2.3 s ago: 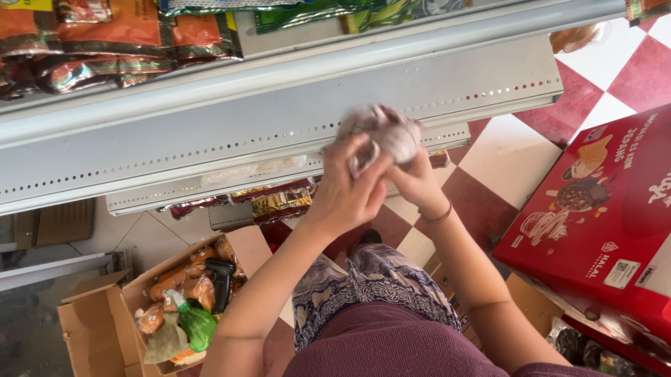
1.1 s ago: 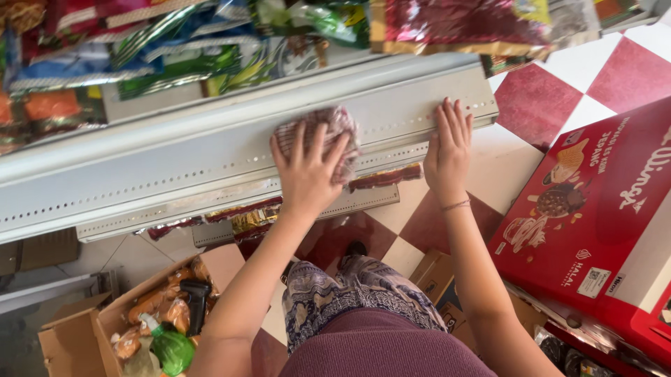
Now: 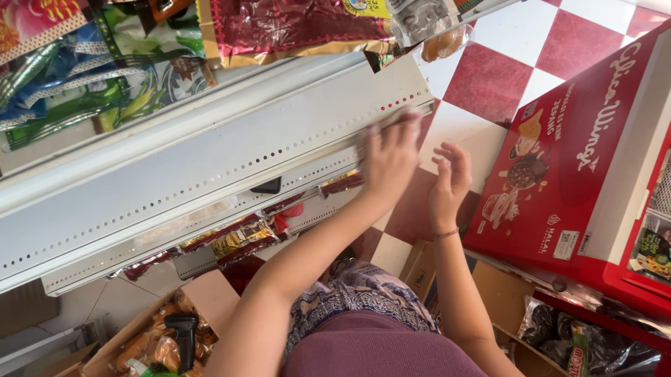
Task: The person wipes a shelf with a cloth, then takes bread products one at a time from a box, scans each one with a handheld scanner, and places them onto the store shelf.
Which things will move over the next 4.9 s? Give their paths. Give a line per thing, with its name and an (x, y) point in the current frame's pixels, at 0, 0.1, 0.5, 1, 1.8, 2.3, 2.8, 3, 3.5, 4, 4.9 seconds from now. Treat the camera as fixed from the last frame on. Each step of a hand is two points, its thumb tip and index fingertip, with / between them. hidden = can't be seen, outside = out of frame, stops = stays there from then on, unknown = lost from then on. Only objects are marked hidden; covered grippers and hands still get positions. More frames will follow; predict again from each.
red and white checkered cloth: (386, 138) (367, 152) (375, 165) (298, 177) (220, 197) (94, 267) outside outside outside outside outside
left hand: (410, 152)/(409, 116) (390, 166)/(379, 129) (382, 177)/(383, 149) (318, 185)/(309, 154) (241, 194)/(225, 184) (108, 256)/(87, 259) outside outside outside outside (4, 327)/outside
right hand: (443, 160)/(444, 146) (441, 160)/(443, 146) (420, 161)/(421, 145) (396, 177)/(395, 162) (281, 195)/(274, 184) (152, 266)/(138, 259) (44, 312)/(4, 293) (41, 309)/(3, 292) (47, 299)/(2, 286) (50, 306)/outside (48, 313)/outside

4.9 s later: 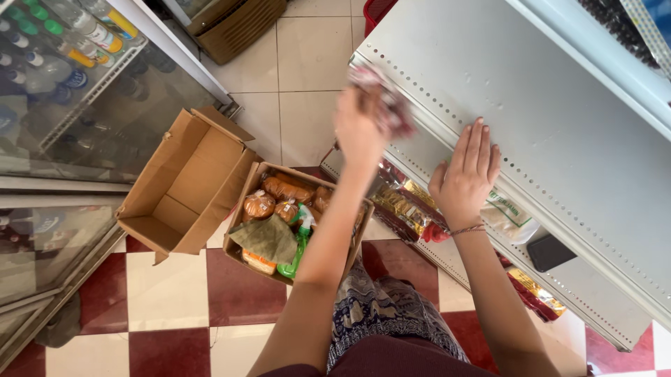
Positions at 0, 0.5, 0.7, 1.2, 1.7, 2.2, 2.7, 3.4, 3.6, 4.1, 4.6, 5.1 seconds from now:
red and white checkered cloth: (382, 101) (408, 125) (408, 121) (527, 197) (435, 257) (393, 303) (386, 300) (366, 235) (373, 205) (365, 193) (366, 198) (366, 198)
olive green cloth: (265, 239) (265, 239) (265, 239) (265, 239) (265, 239) (265, 239) (265, 239) (293, 220) (300, 214) (314, 217) (308, 221) (308, 221)
green spray bottle: (297, 248) (297, 248) (297, 248) (297, 248) (297, 248) (297, 248) (297, 248) (297, 248) (297, 248) (297, 248) (297, 248) (344, 242)
black handheld barcode scanner: (351, 231) (351, 231) (351, 231) (351, 231) (351, 231) (351, 231) (351, 231) (351, 231) (351, 231) (351, 231) (388, 230) (389, 232)
left hand: (385, 112)/(377, 89) (400, 134)/(404, 106) (400, 141)/(407, 112) (507, 207)/(525, 188) (419, 245)/(421, 225) (374, 285)/(364, 287) (367, 287)/(363, 284) (308, 240)/(309, 225) (298, 229)/(291, 213) (314, 226)/(302, 211) (330, 238)/(331, 226) (351, 253)/(336, 217)
right hand: (446, 165)/(470, 127) (448, 163)/(473, 125) (457, 170)/(475, 131) (521, 225)/(539, 204) (453, 237)/(437, 224) (392, 297)/(394, 273) (385, 295)/(389, 274) (368, 239)/(379, 234) (375, 218)/(387, 208) (362, 213)/(355, 201) (368, 246)/(387, 243) (378, 255)/(399, 249)

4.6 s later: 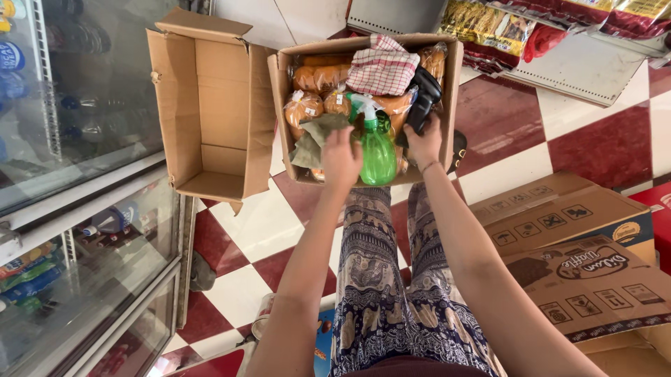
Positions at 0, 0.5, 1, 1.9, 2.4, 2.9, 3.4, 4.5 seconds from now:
green spray bottle: (375, 153) (371, 145) (365, 150) (353, 122) (384, 153) stops
black handheld barcode scanner: (424, 96) (426, 100) (422, 108) (422, 108) (422, 108) (422, 108) (388, 104) (568, 274)
long BM Bakery bread pack: (396, 113) (396, 113) (382, 121) (409, 149) (466, 179) (504, 152) (507, 134) (541, 150)
left hand: (355, 141)/(350, 127) (387, 148)/(350, 113) (375, 147)/(343, 115) (369, 133)/(339, 104) (413, 172)/(402, 149) (434, 180)/(426, 150) (402, 118)/(375, 120) (538, 285)/(531, 266)
right hand: (406, 126)/(429, 111) (422, 131)/(447, 112) (375, 135)/(399, 111) (412, 165)/(429, 129) (579, 193)/(507, 164) (547, 188)/(550, 155) (545, 170)/(536, 143) (580, 219)/(591, 172)

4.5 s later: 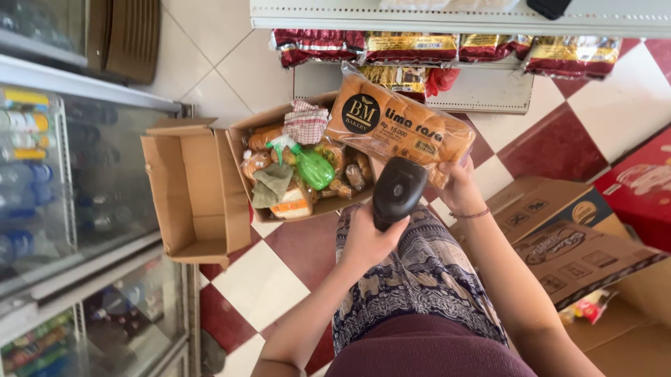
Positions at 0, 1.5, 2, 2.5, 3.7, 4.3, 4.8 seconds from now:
black handheld barcode scanner: (397, 192) (369, 84) (361, 19) outside (319, 105) (307, 172) (326, 159)
long BM Bakery bread pack: (399, 128) (415, 25) outside outside outside stops
round wrapped Breadmart bun: (331, 157) (331, 157) (331, 157) (331, 157) (331, 157) (331, 157) (333, 143)
left hand: (406, 217)/(401, 206) (378, 130)/(346, 24) (392, 60)/(390, 27) (427, 5)/outside (341, 120)/(336, 115) (319, 183)/(315, 183) (339, 176)/(330, 170)
right hand: (442, 168)/(440, 133) (444, 112)/(445, 48) outside outside (422, 81)/(434, 55) (361, 174)/(367, 162) (344, 157)/(348, 143)

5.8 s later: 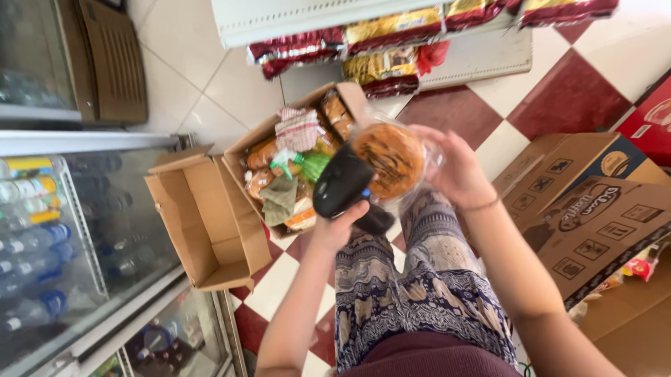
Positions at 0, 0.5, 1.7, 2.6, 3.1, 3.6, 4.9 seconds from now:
black handheld barcode scanner: (343, 183) (509, 199) outside outside outside hidden outside
round wrapped Breadmart bun: (389, 160) (563, 126) outside outside outside outside outside
left hand: (372, 208)/(364, 181) (526, 230)/(516, 211) outside outside outside unknown
right hand: (448, 130)/(410, 128) (595, 138)/(566, 101) outside outside outside unknown

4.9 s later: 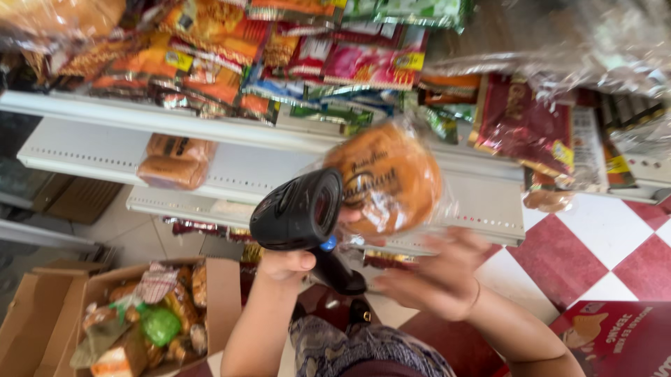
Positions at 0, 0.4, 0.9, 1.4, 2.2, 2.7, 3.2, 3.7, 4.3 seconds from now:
black handheld barcode scanner: (300, 213) (344, 254) (385, 225) (382, 210) (355, 200) (366, 196) (374, 205) (310, 242) (145, 354)
round wrapped Breadmart bun: (385, 180) (409, 240) (495, 204) (474, 189) (428, 185) (421, 187) (422, 187) (401, 190) (401, 190)
left hand: (308, 260)/(330, 187) (348, 297)/(372, 246) (393, 248)/(376, 191) (388, 225)/(377, 187) (372, 227)/(370, 214) (379, 225)/(375, 212) (384, 233)/(381, 223) (330, 264)/(323, 237) (173, 358)/(166, 345)
right hand: (376, 264)/(382, 260) (421, 269)/(436, 217) (505, 223)/(513, 196) (483, 207)/(495, 184) (446, 191)/(453, 172) (433, 197)/(453, 180) (434, 203)/(449, 186) (417, 252)/(425, 232) (236, 305)/(228, 290)

